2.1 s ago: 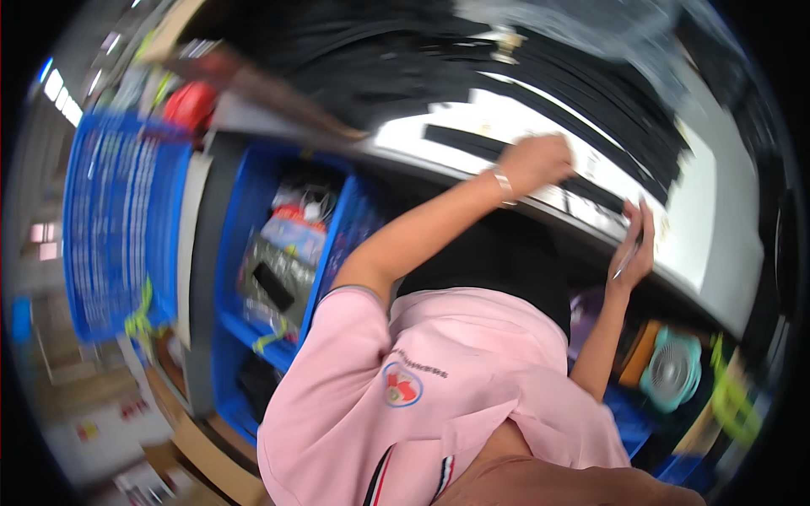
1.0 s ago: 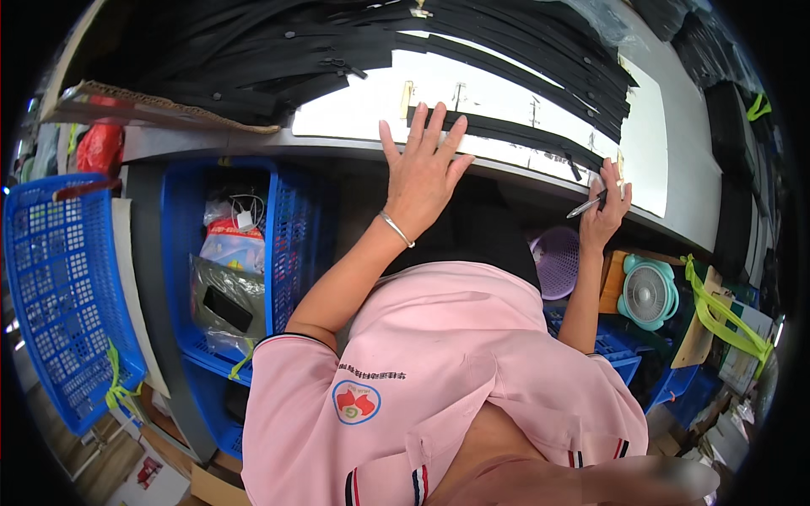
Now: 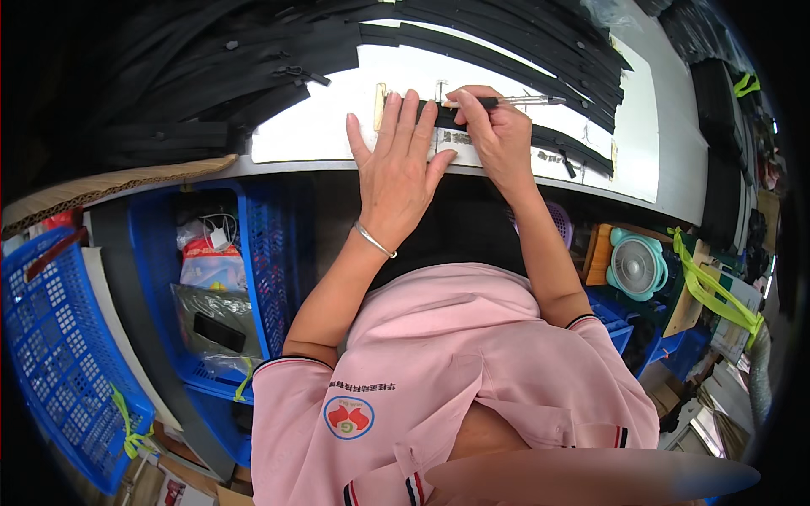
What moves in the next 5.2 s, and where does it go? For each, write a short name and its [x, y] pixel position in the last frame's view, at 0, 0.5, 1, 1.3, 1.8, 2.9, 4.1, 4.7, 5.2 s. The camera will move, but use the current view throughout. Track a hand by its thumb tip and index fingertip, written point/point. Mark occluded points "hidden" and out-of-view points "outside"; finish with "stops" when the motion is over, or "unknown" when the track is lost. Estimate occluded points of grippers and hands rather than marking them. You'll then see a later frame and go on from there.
black-grip marking pen: [506, 101] [496, 109] [487, 105] [573, 127] [563, 126] [556, 128] [576, 202] [609, 145] [611, 148]
black zipper strip: [510, 128] [507, 129] [507, 128] [501, 130] hidden [496, 129] [488, 121] [476, 125] [475, 125]
right hand: [460, 100]/[453, 105] [451, 102]/[449, 109] [447, 114]/[444, 123] [530, 111]/[516, 117] [534, 113]/[527, 121] [526, 122]/[523, 130] [571, 162]/[590, 149] [587, 132]/[578, 135] [587, 139]/[580, 145]

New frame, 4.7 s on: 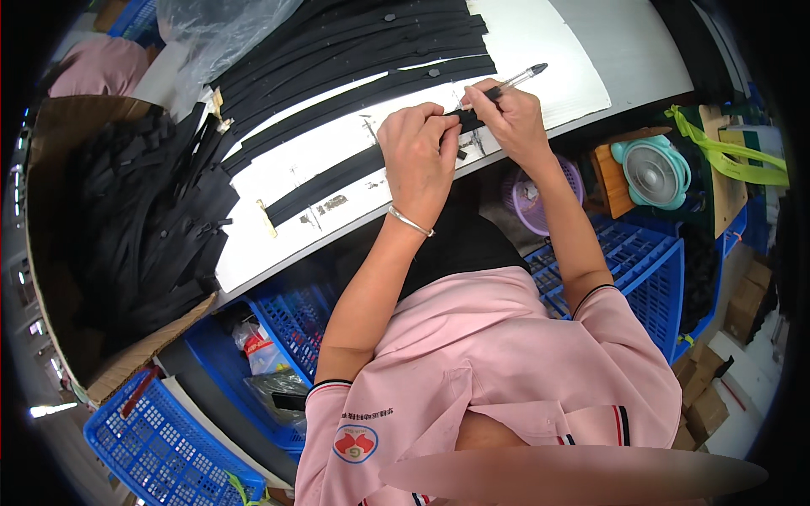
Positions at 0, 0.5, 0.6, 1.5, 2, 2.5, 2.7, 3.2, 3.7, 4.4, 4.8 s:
black-grip marking pen: [505, 86] [507, 89] [505, 90] [553, 89] [544, 80] [532, 80] [529, 80] [437, 180] [495, 157] [484, 159] [490, 163]
black zipper strip: [377, 156] [377, 156] [377, 158] [386, 134] [359, 85] stops
black zipper strip: hidden hidden hidden hidden hidden [184, 259] [213, 210] [310, 174] [359, 158] [371, 171] [373, 169]
left hand: [455, 129]/[453, 122] [455, 129]/[453, 121] [455, 129]/[453, 122] [469, 142]/[451, 107] [346, 145]/[342, 115] [226, 204]/[222, 199] [282, 160]/[281, 157] [397, 160]/[398, 147] [405, 155]/[394, 128] [449, 150]/[434, 95] [458, 138]/[452, 103]
right hand: [469, 92]/[467, 99] [471, 100]/[474, 109] [469, 103]/[477, 114] [518, 87]/[505, 98] [510, 77]/[497, 89] [495, 81]/[486, 93] [490, 81]/[481, 92] [435, 148]/[419, 124] [488, 130]/[483, 112] stops

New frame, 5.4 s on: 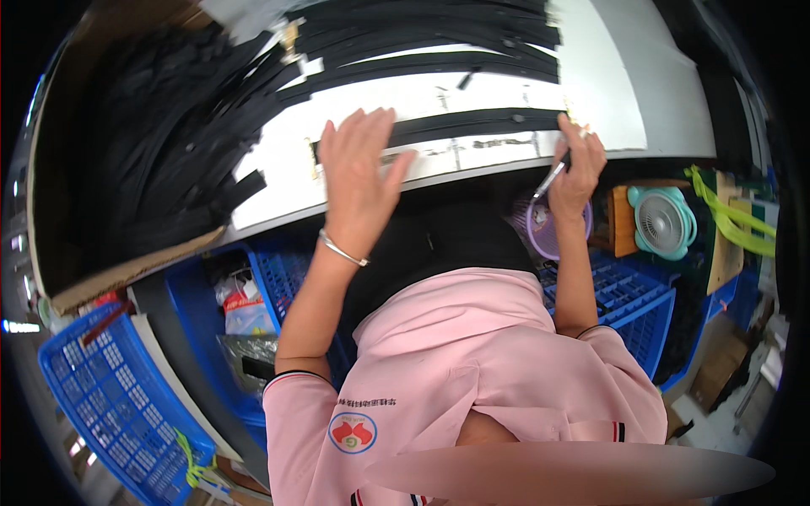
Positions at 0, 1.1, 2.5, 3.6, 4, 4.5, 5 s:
black-grip marking pen: [558, 170] [416, 109] [512, 95] [494, 109] [573, 104] [569, 102] [567, 107]
black zipper strip: [440, 126] [380, 144] [394, 139] [424, 129] [437, 128] [454, 125] [464, 123]
left hand: [409, 156]/[393, 115] [400, 184]/[360, 144] [398, 186]/[358, 147] [440, 141]/[437, 134] [434, 142]/[432, 136] [516, 125]/[516, 118] [517, 126]/[518, 121]
right hand: [560, 140]/[563, 120] [378, 123]/[381, 129] [467, 99]/[461, 107] [458, 116]/[460, 125] [534, 99]/[524, 112] [541, 96]/[533, 102] [539, 101]/[535, 110]

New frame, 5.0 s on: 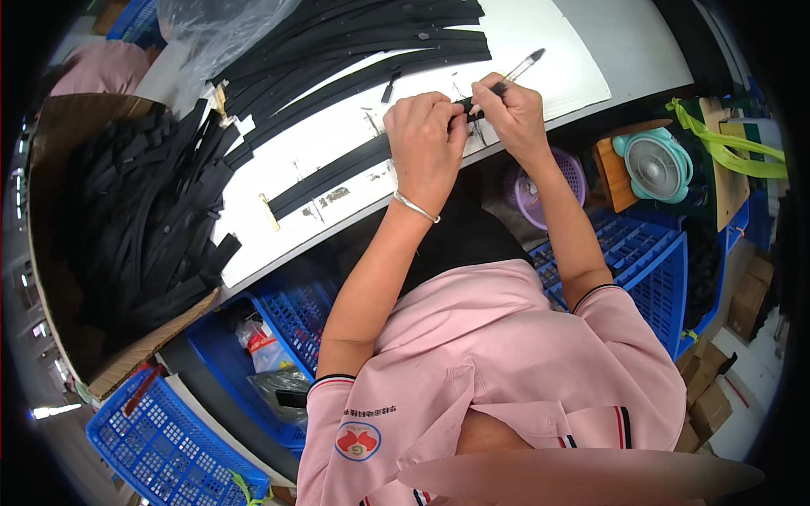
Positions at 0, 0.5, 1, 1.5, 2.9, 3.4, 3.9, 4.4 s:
black-grip marking pen: [506, 82] [510, 82] [542, 83] [529, 83] [440, 177] [530, 128] [525, 120] [351, 138]
black zipper strip: [377, 151] [367, 154] [343, 100] [343, 101] [343, 101] [343, 101] hidden hidden
black zipper strip: hidden hidden hidden hidden [300, 186] [384, 137] [379, 143] [376, 145]
left hand: [460, 119]/[458, 113] [462, 133]/[456, 111] [444, 100]/[420, 66] [258, 179]/[223, 171] [395, 181]/[384, 145] [380, 193]/[329, 161] [363, 212]/[303, 186] [365, 211]/[304, 185]
right hand: [474, 86]/[474, 96] [480, 91]/[480, 104] [508, 77]/[497, 81] [489, 75]/[477, 65] [423, 170]/[413, 137] [504, 122]/[503, 90] [491, 106]/[482, 79] [318, 160]/[322, 160]

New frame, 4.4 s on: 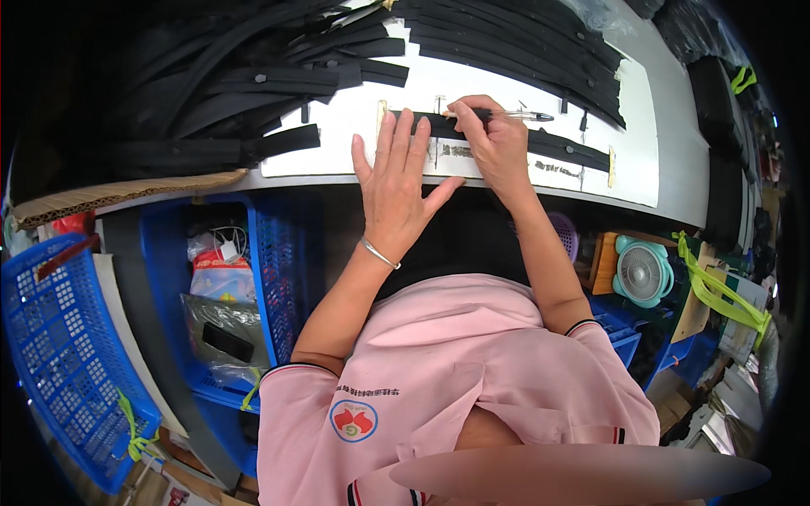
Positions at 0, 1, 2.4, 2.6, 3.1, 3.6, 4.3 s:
black-grip marking pen: [497, 115] [487, 121] [557, 138] [561, 140] [591, 153] [615, 152] [609, 154]
left hand: [454, 182]/[424, 122] [454, 182]/[425, 123] [503, 148]/[504, 140] [502, 147]/[502, 140] [500, 147]/[500, 140] [543, 155]/[547, 146] [559, 154]/[565, 149]
right hand: [456, 111]/[451, 113] [449, 122]/[447, 128] [528, 127]/[527, 131] [531, 131]/[527, 140] [560, 143]/[549, 151] [594, 138]/[582, 142] [590, 145]/[578, 151]

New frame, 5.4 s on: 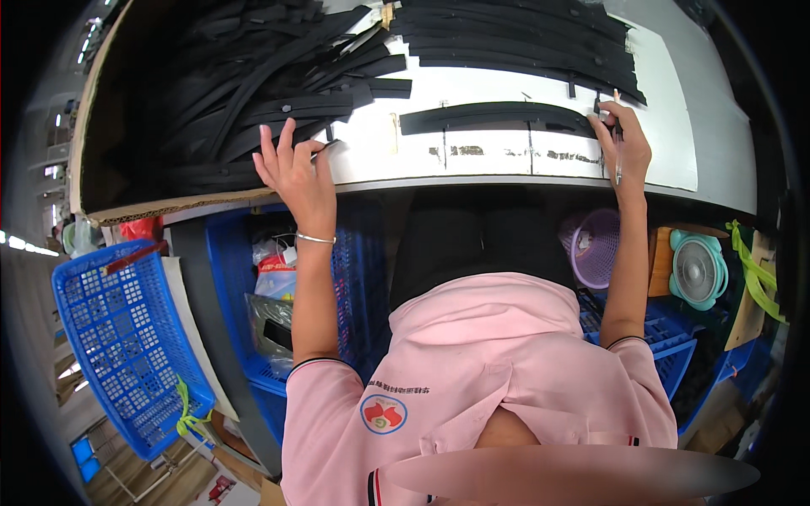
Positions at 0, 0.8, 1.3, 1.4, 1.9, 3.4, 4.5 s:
black-grip marking pen: [618, 137] [597, 149] [594, 175] [617, 176] [632, 178] [495, 116] [574, 113]
black zipper strip: [506, 111] [525, 81] stops
black zipper strip: [246, 175] [453, 148] [501, 149] [522, 143] [523, 146] [473, 133] [513, 129]
left hand: [321, 151]/[319, 141] [559, 163]/[569, 135] [521, 164]/[511, 123] [510, 160]/[494, 119] [457, 158]/[429, 124] [465, 164]/[438, 129] [463, 163]/[438, 125]
right hand: [589, 121]/[600, 106] [573, 133]/[581, 111] [579, 158]/[596, 139] [599, 157]/[615, 139] [614, 155]/[622, 136] [460, 123]/[461, 129] [536, 111]/[539, 115]

